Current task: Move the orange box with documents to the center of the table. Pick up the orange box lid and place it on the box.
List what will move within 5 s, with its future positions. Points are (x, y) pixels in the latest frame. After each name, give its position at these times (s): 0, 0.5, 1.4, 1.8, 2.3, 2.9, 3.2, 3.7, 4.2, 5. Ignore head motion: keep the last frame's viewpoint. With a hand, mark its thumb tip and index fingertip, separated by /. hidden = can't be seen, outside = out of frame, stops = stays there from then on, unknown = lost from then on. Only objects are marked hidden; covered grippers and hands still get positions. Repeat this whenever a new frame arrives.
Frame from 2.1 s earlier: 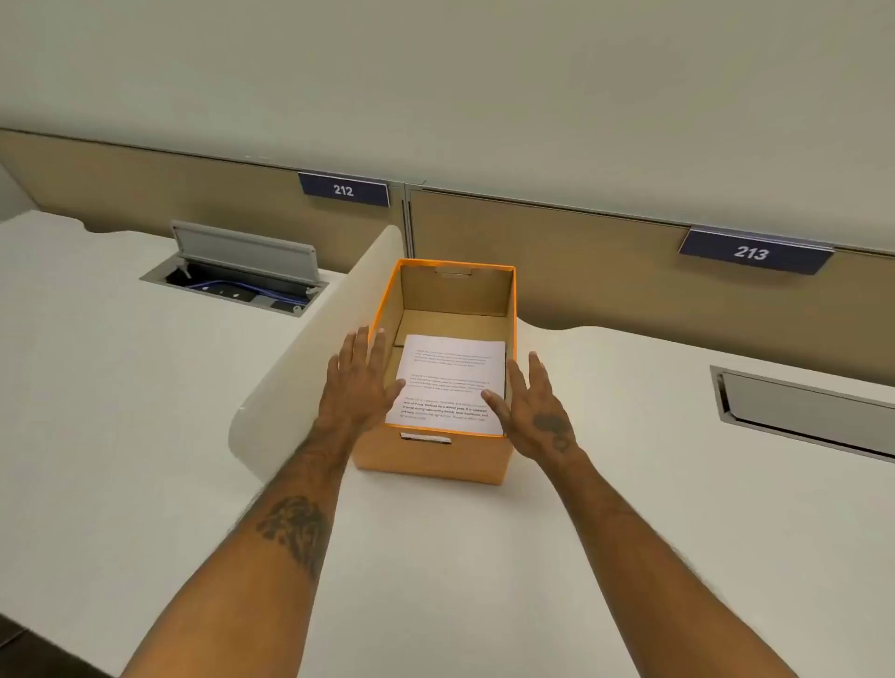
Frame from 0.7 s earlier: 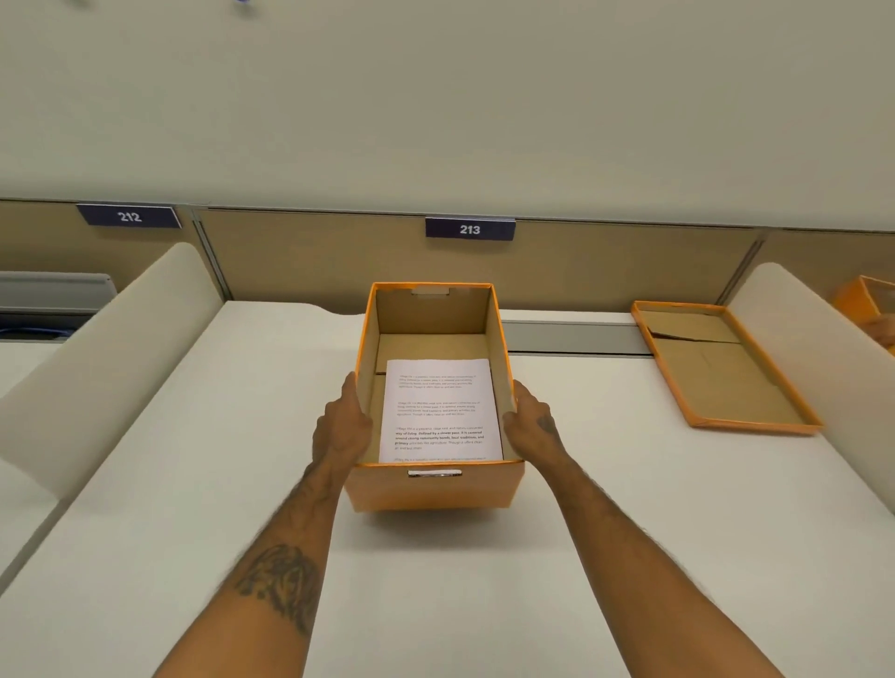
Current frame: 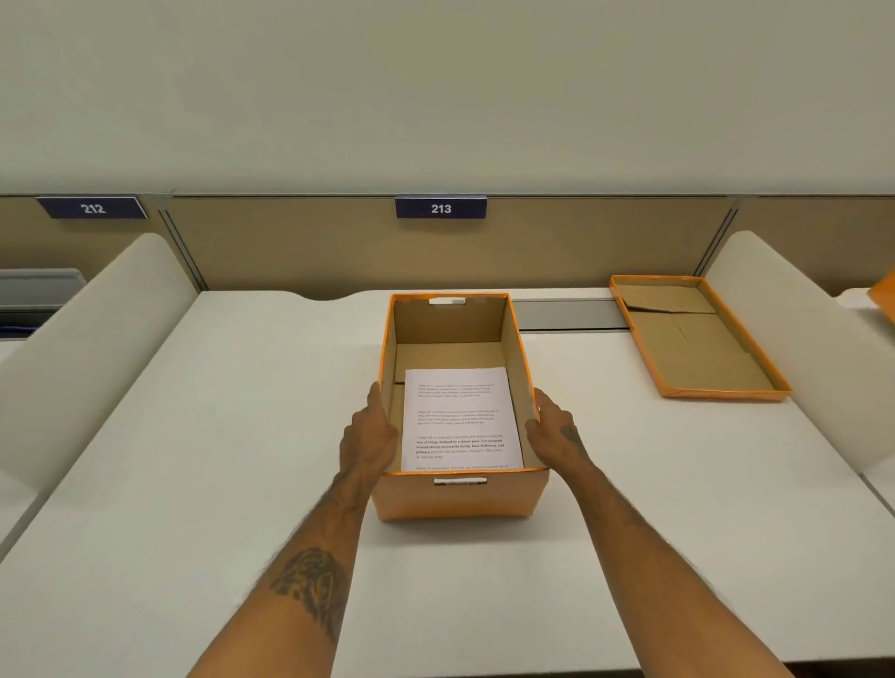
orange box lid: (695, 337) (695, 337) (695, 337) (695, 337) (695, 337) (696, 335) (692, 327) (656, 289) (541, 246) (435, 227)
left hand: (381, 422)/(369, 385) (397, 407)/(374, 379) (508, 345)/(489, 298) (625, 338)/(603, 299) (674, 349)/(651, 322) (671, 356)/(645, 343) (644, 344)/(650, 328) (587, 299)/(587, 288) (480, 275)/(472, 287) (429, 222)/(406, 183)
right hand: (529, 416)/(522, 397) (525, 406)/(547, 383) (598, 360)/(624, 331) (702, 346)/(721, 325) (737, 350)/(755, 337) (748, 357)/(766, 355) (758, 347)/(771, 346) (721, 298)/(718, 314) (608, 266)/(599, 269) (439, 261)/(460, 240)

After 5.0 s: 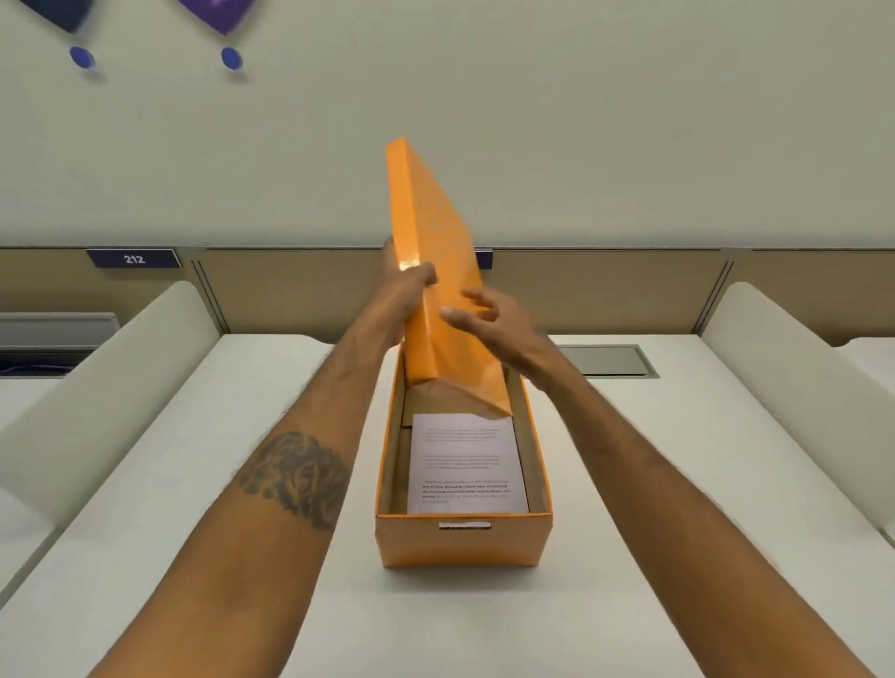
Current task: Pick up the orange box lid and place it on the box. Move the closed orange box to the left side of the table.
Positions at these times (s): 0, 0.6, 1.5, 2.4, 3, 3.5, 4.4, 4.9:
orange cardboard box with documents: (463, 461) (463, 461) (463, 461) (463, 461) (463, 461) (461, 530) (246, 442) (214, 419)
orange box lid: (441, 280) (465, 375) (459, 421) (460, 428) (459, 425) (453, 422) (244, 350) (215, 337)
left hand: (435, 276)/(415, 241) (406, 364)/(407, 357) (394, 408)/(401, 413) (391, 418)/(383, 408) (401, 435)/(376, 425) (420, 449)/(376, 425) (204, 373)/(178, 355) (176, 360)/(158, 346)
right hand: (443, 311)/(463, 291) (526, 374)/(535, 366) (517, 409)/(530, 400) (518, 421)/(535, 412) (519, 433)/(543, 424) (499, 444)/(524, 425) (275, 365)/(319, 355) (236, 347)/(279, 338)

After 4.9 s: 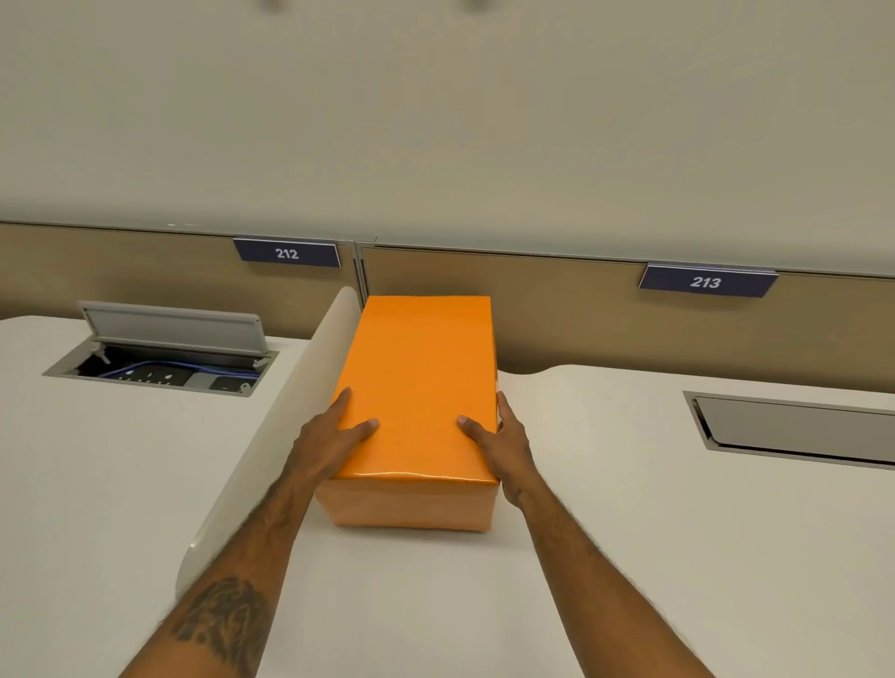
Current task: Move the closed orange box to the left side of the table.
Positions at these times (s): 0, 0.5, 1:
orange cardboard box with documents: (414, 493) (395, 479) (389, 477)
orange box lid: (420, 386) (405, 376) (401, 373)
left hand: (375, 417)/(341, 387) (355, 403)/(347, 380) (365, 401)/(342, 378)
right hand: (462, 411)/(498, 390) (440, 399)/(474, 383) (432, 398)/(473, 384)

